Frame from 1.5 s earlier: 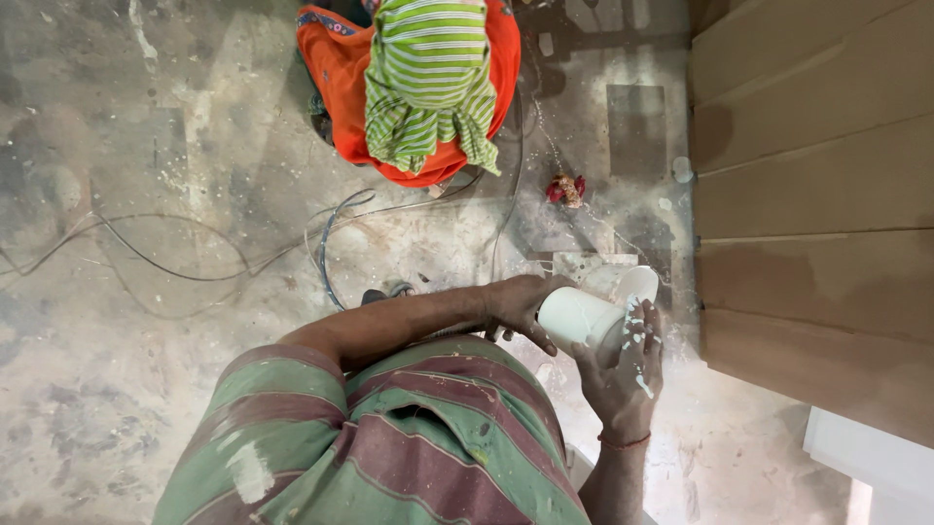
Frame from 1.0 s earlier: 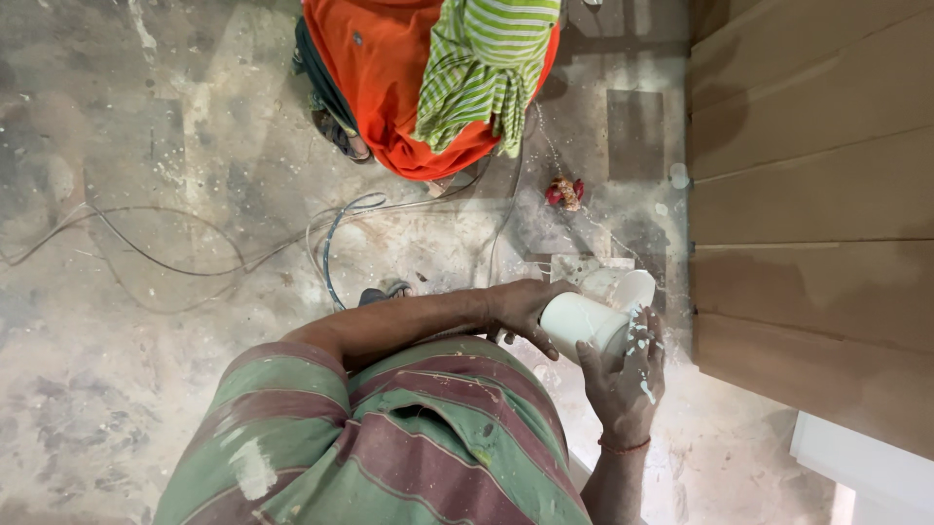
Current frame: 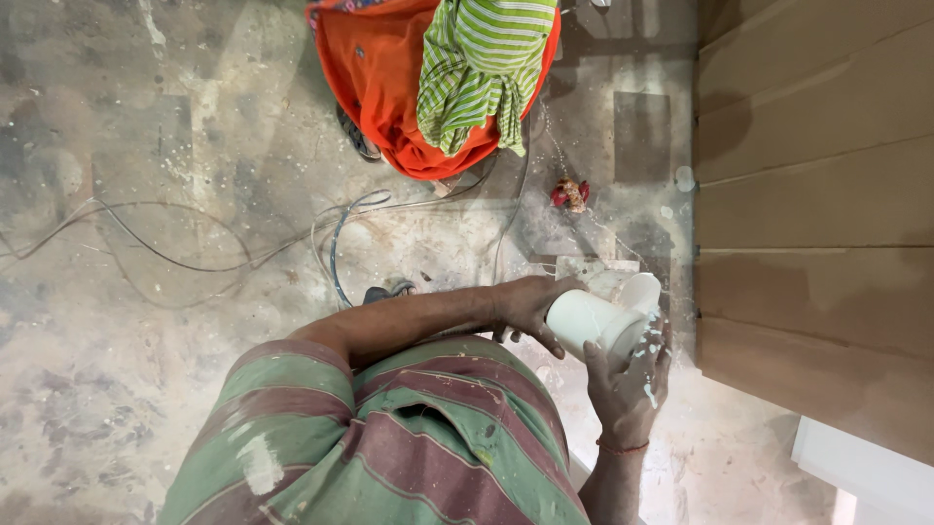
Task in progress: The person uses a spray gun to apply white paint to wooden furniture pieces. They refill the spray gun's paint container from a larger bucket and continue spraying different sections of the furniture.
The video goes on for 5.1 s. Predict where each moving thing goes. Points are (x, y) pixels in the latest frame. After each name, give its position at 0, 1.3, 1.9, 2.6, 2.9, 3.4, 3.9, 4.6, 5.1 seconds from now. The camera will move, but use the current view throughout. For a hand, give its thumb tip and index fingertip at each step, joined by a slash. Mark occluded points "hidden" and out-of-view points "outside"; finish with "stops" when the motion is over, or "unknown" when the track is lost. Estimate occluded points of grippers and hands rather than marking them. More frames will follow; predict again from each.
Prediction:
spray gun with white paint cup: (581, 321) (582, 309) (617, 308) (612, 307) (612, 308) (607, 313) (592, 324) (577, 321) (578, 355)
white paint cup lid: (628, 338) (632, 326) (677, 328) (674, 327) (672, 328) (661, 332) (651, 340) (691, 362) (632, 361)
left hand: (556, 355)/(585, 295) (560, 347)/(587, 280) (598, 348)/(620, 279) (595, 347)/(618, 280) (593, 349)/(618, 278) (583, 352)/(614, 288) (564, 354)/(606, 304) (543, 354)/(603, 291) (542, 382)/(611, 308)
right hand: (589, 342)/(655, 315) (597, 324)/(652, 298) (637, 325)/(696, 296) (635, 326)/(695, 296) (633, 327)/(693, 296) (621, 334)/(680, 301) (598, 371)/(655, 306) (675, 392)/(704, 341) (666, 363)/(642, 333)

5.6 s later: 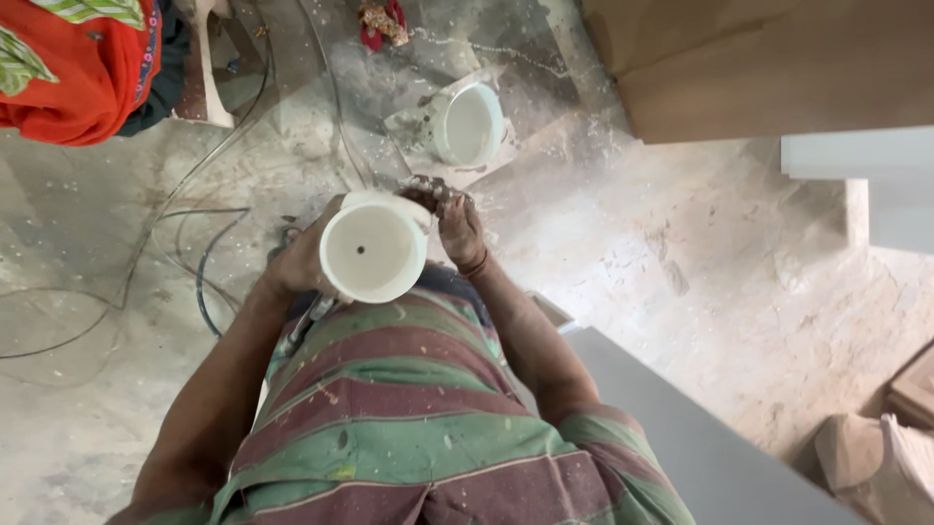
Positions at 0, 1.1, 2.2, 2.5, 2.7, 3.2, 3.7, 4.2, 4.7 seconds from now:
spray gun with white paint cup: (368, 255) (340, 254) (349, 159) (390, 151) (407, 157) (430, 159) (435, 158) stops
white paint cup lid: (394, 204) (345, 206) (330, 123) (372, 107) (391, 112) (423, 116) (429, 115) stops
white paint bucket: (464, 125) (464, 122) (508, 145) (536, 156) (536, 168) (523, 166) (518, 155) stops
left hand: (361, 306)/(384, 191) (343, 272)/(335, 201) (368, 200)/(339, 110) (394, 193)/(377, 104) (411, 200)/(391, 106) (432, 205)/(416, 112) (439, 201)/(421, 108) stops
right hand: (454, 186)/(414, 170) (443, 143)/(447, 145) (571, 195)/(573, 187) (624, 221)/(633, 208) (619, 225)/(633, 206) (605, 212)/(614, 204) (600, 204)/(602, 191) stops

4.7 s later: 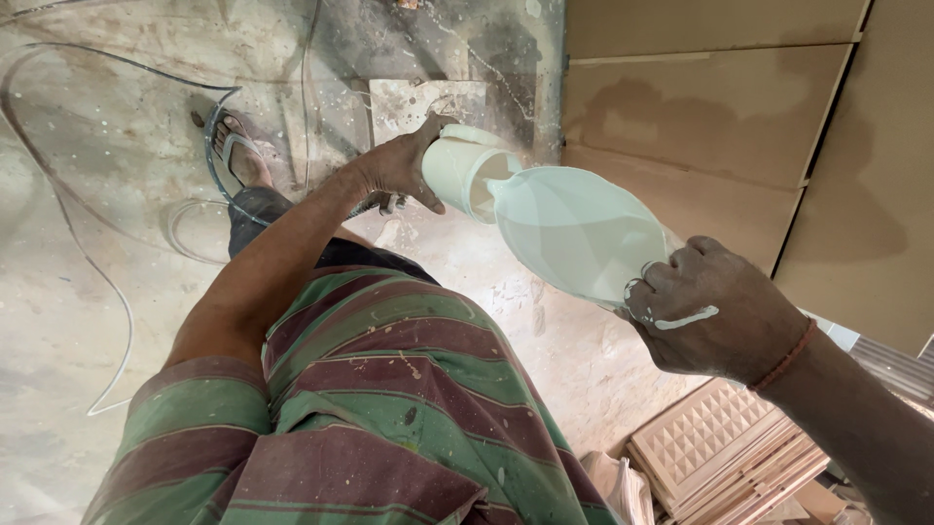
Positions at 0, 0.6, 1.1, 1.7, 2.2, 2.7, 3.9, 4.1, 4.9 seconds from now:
spray gun with white paint cup: (458, 174) (457, 177) (456, 178) (455, 180) (453, 180) (423, 156) (354, 106) (352, 106) (332, 169)
white paint cup lid: (471, 134) (471, 136) (470, 138) (467, 141) (464, 140) (432, 107) (386, 51) (386, 52) (354, 111)
white paint bucket: (581, 235) (581, 234) (578, 237) (577, 238) (573, 237) (565, 230) (737, 209) (724, 203) (526, 149)
left hand: (442, 216)/(463, 122) (443, 217)/(461, 123) (441, 217)/(462, 130) (440, 220)/(463, 132) (439, 220)/(462, 132) (415, 200)/(430, 97) (350, 179)/(358, 49) (348, 180)/(356, 47) (333, 228)/(333, 112)
right hand: (634, 310)/(653, 304) (637, 307)/(647, 302) (632, 308)/(641, 304) (625, 308)/(633, 304) (613, 313)/(633, 307) (597, 307)/(605, 309) (692, 342)/(686, 333) (688, 334)/(680, 332) (521, 180)/(524, 191)

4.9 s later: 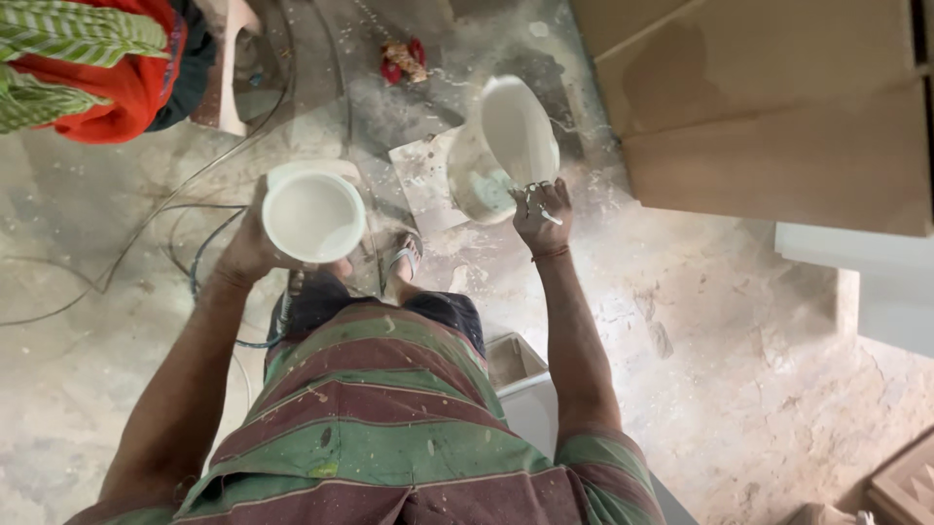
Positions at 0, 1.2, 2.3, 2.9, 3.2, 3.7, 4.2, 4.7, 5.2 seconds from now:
spray gun with white paint cup: (311, 220) (289, 265) (324, 256) (255, 269) (215, 265) (200, 275) (193, 323) (185, 343) (177, 347)
white paint cup lid: (315, 168) (296, 210) (333, 176) (175, 332) (115, 335) (72, 376) (81, 401) (105, 405) (82, 427)
white paint bucket: (505, 149) (470, 166) hidden (380, 286) (380, 286) (380, 286) hidden hidden hidden
left hand: (323, 269)/(302, 174) (294, 278)/(278, 204) (321, 319)/(288, 197) (274, 322)/(248, 228) (250, 315)/(207, 226) (244, 319)/(177, 232) (238, 372)/(158, 282) (227, 386)/(143, 296) (231, 392)/(144, 302)
right hand: (514, 181)/(521, 190) (453, 181)/(455, 185) (388, 178)/(364, 166) (245, 365)/(126, 320) (160, 363)/(49, 308) (113, 398)/outside (146, 439)/(18, 395) (159, 436)/(29, 415) (136, 466)/(20, 440)

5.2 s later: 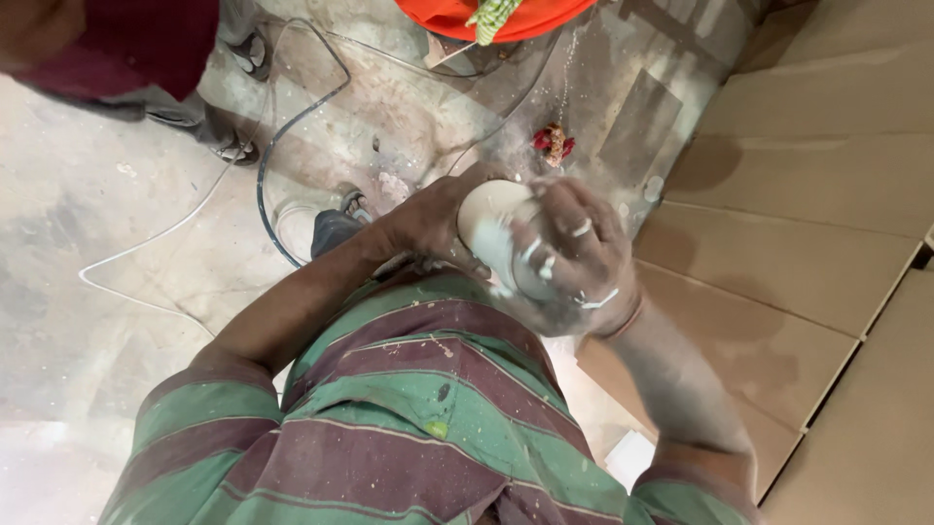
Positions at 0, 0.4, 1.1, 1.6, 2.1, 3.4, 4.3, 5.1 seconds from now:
spray gun with white paint cup: (493, 223) (486, 232) (484, 236) (467, 223) (434, 215) outside hidden outside
white paint cup lid: (537, 251) (525, 251) (520, 255) (501, 245) (456, 251) outside hidden hidden
blue air hose: (266, 153) (266, 153) (266, 153) (266, 153) (266, 153) (245, 236) (193, 186) (153, 375)
left hand: (486, 280)/(515, 183) (476, 281)/(505, 186) (466, 293)/(503, 192) (469, 279)/(477, 175) (445, 271)/(437, 164) outside (202, 330)/(200, 339) (150, 454)/(182, 449)
right hand: (488, 289)/(506, 221) (494, 302)/(491, 243) (486, 303)/(480, 247) (472, 280)/(461, 231) (460, 302)/(412, 253) (142, 261)/(76, 253) unknown

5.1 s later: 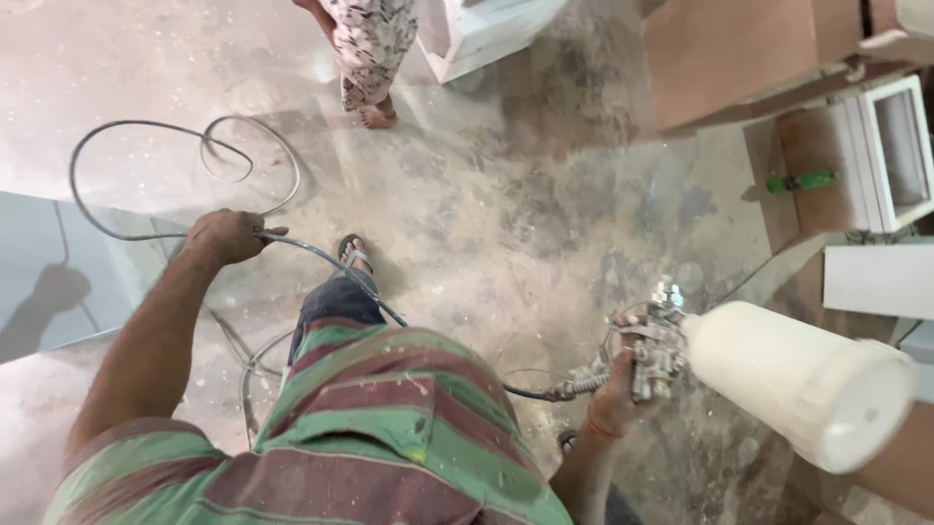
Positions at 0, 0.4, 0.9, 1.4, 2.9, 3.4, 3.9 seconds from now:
spray gun with white paint cup: (722, 357) (626, 180) outside outside outside outside outside
white paint cup lid: (867, 411) (726, 171) outside outside hidden outside outside
blue air hose: (336, 264) (280, 188) (255, 62) outside outside outside outside
left hand: (280, 231)/(258, 235) (229, 162)/(206, 176) (182, 4)/(155, 21) outside outside outside outside
right hand: (627, 344)/(660, 328) (543, 215)/(563, 189) (520, 24)/outside outside outside outside outside

